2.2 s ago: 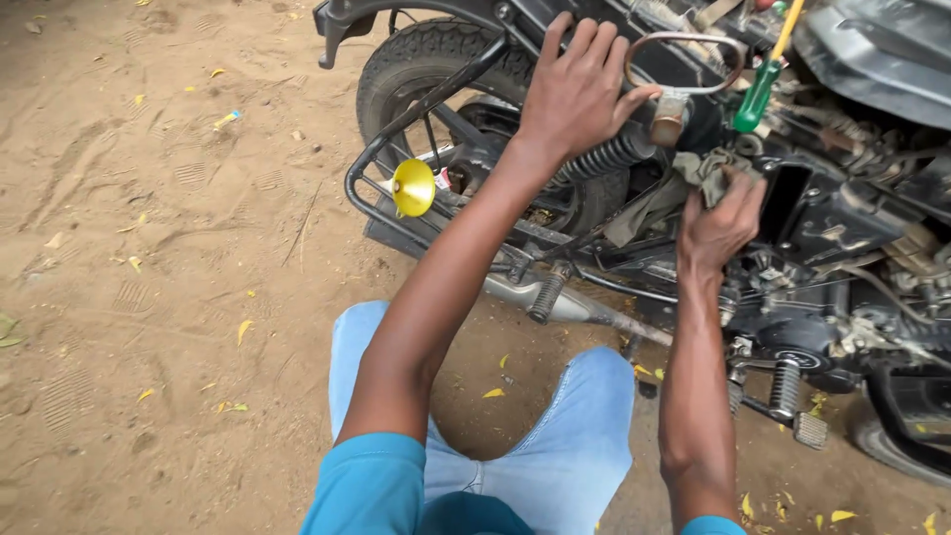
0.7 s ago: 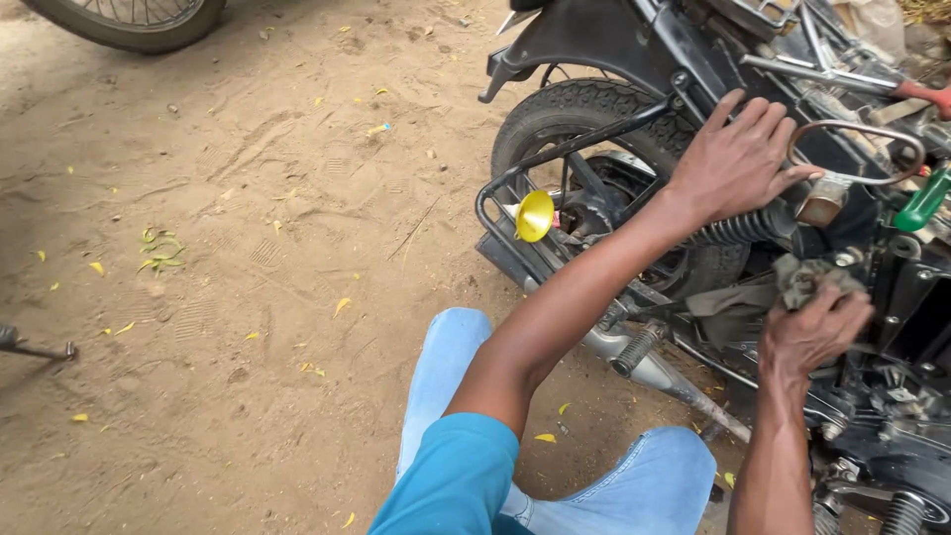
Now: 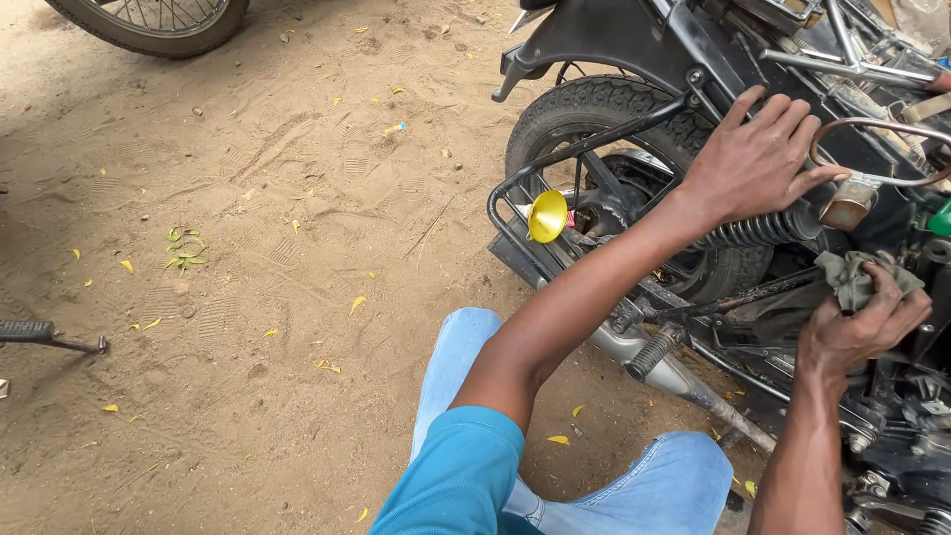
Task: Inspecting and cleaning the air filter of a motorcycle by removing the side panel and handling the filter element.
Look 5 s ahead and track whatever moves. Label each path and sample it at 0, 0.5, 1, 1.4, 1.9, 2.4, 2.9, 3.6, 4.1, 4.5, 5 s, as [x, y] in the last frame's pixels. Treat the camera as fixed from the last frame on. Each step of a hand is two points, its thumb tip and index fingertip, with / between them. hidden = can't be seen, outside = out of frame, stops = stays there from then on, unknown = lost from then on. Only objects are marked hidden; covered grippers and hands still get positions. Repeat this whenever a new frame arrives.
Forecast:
dirty grey-green rag: [847, 282] [826, 283] [795, 307] [785, 314] [782, 318] [748, 329] [724, 348] hidden hidden [697, 461] [659, 441]
left hand: [837, 176]/[799, 125] [828, 178]/[788, 125] [813, 168]/[773, 113] [806, 160]/[769, 110] [817, 151]/[773, 99] unknown
right hand: [847, 289]/[860, 280] [833, 279]/[850, 273] [838, 294]/[832, 268] [848, 280]/[841, 256] [847, 263]/[841, 248] [829, 272]/[839, 258] [798, 321]/[794, 309] unknown

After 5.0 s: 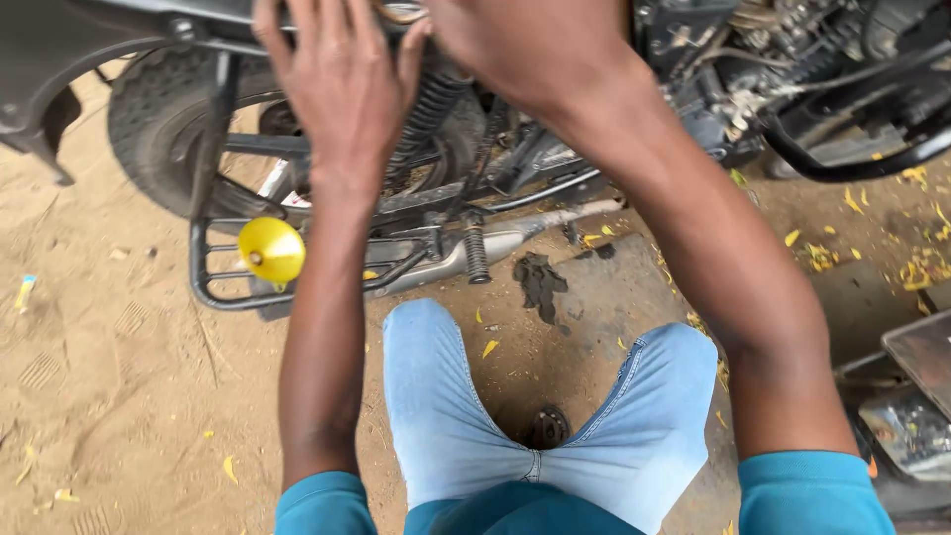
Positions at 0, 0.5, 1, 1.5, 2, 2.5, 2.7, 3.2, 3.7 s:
yellow-edged rectangular air filter: hidden hidden hidden [709, 85] [700, 110] [709, 120] [710, 119] [656, 129] [634, 138]
left hand: [416, 29]/outside [402, 40]/outside [444, 34]/[377, 10] [398, 29]/outside [383, 39]/[332, 17] [369, 35]/outside [367, 38]/outside [362, 47]/[319, 32] [354, 99]/[342, 90]

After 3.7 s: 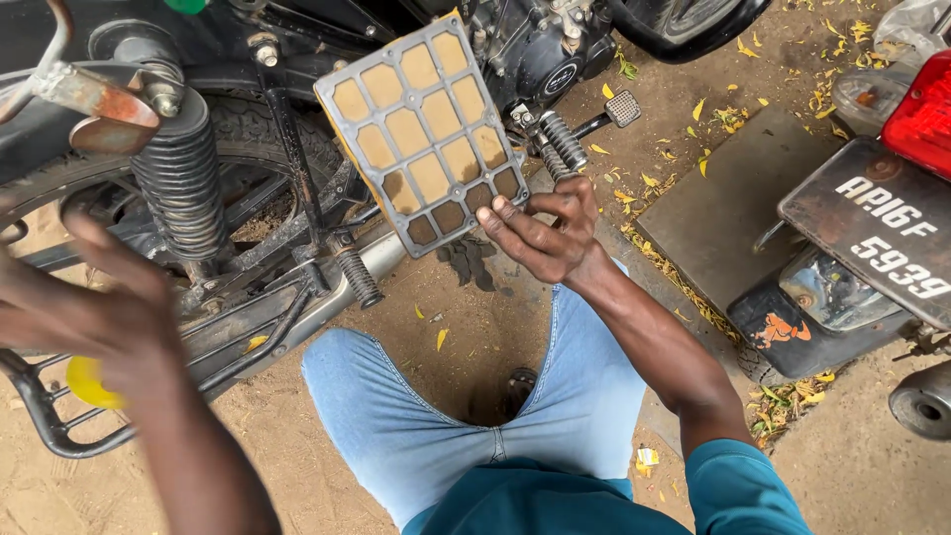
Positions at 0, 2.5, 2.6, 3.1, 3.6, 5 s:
yellow-edged rectangular air filter: [422, 134] [421, 65] [420, 67] [420, 58] [404, 45] [415, 34]
left hand: [90, 230]/[81, 222] outside outside outside/[0, 185] outside/[5, 182] [379, 100]/[342, 53]
right hand: [483, 227]/[479, 221] [456, 124]/[473, 121] [456, 122]/[472, 119] [445, 96]/[461, 83] [428, 70]/[439, 61] [453, 54]/[487, 34]

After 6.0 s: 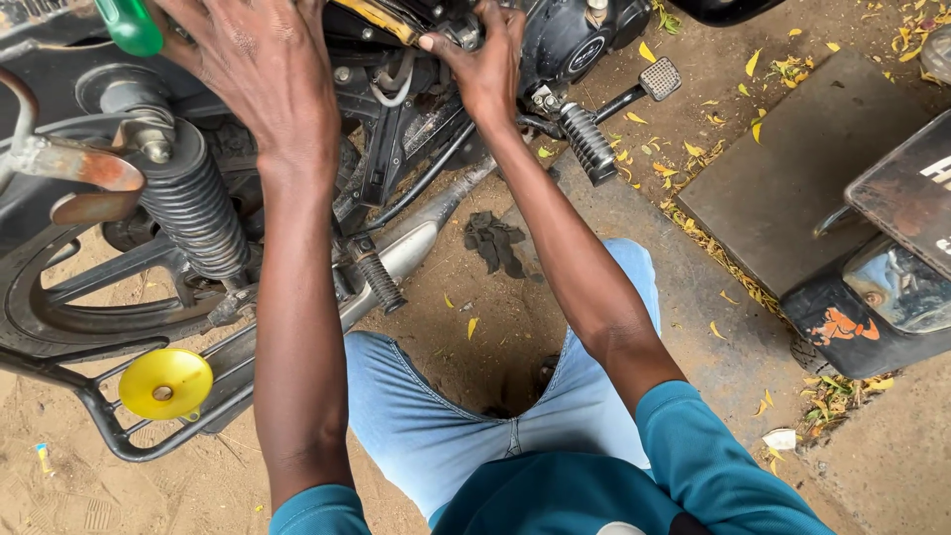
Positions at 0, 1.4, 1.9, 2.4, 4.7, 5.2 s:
yellow-edged rectangular air filter: [379, 16] [377, 12] [376, 0] [370, 6] hidden outside
right hand: [422, 40]/[472, 8] [420, 36]/[451, 18] [418, 31]/[452, 19] [419, 32]/[457, 16] [516, 131]/[513, 119] [529, 195]/[528, 177]

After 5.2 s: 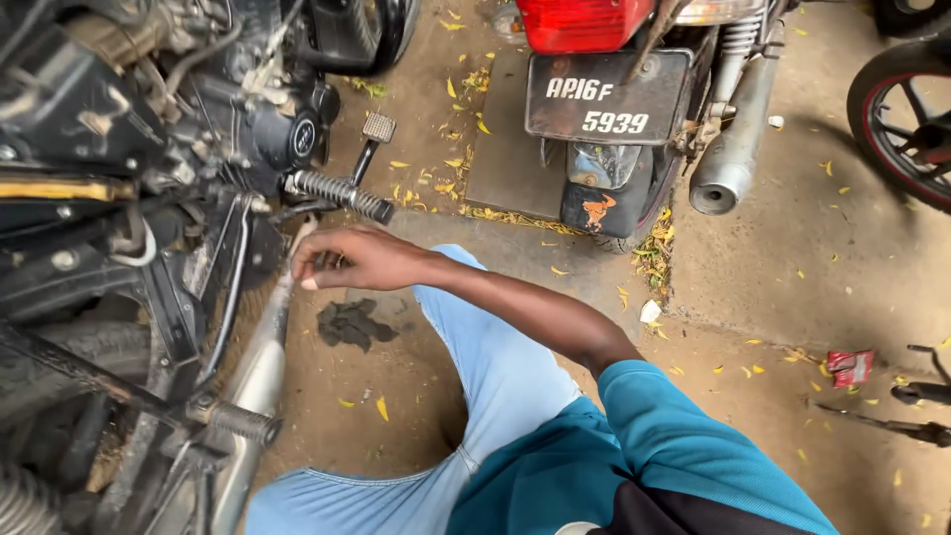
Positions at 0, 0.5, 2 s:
right hand: [306, 286]/[299, 272] [306, 264]/[293, 248] unknown

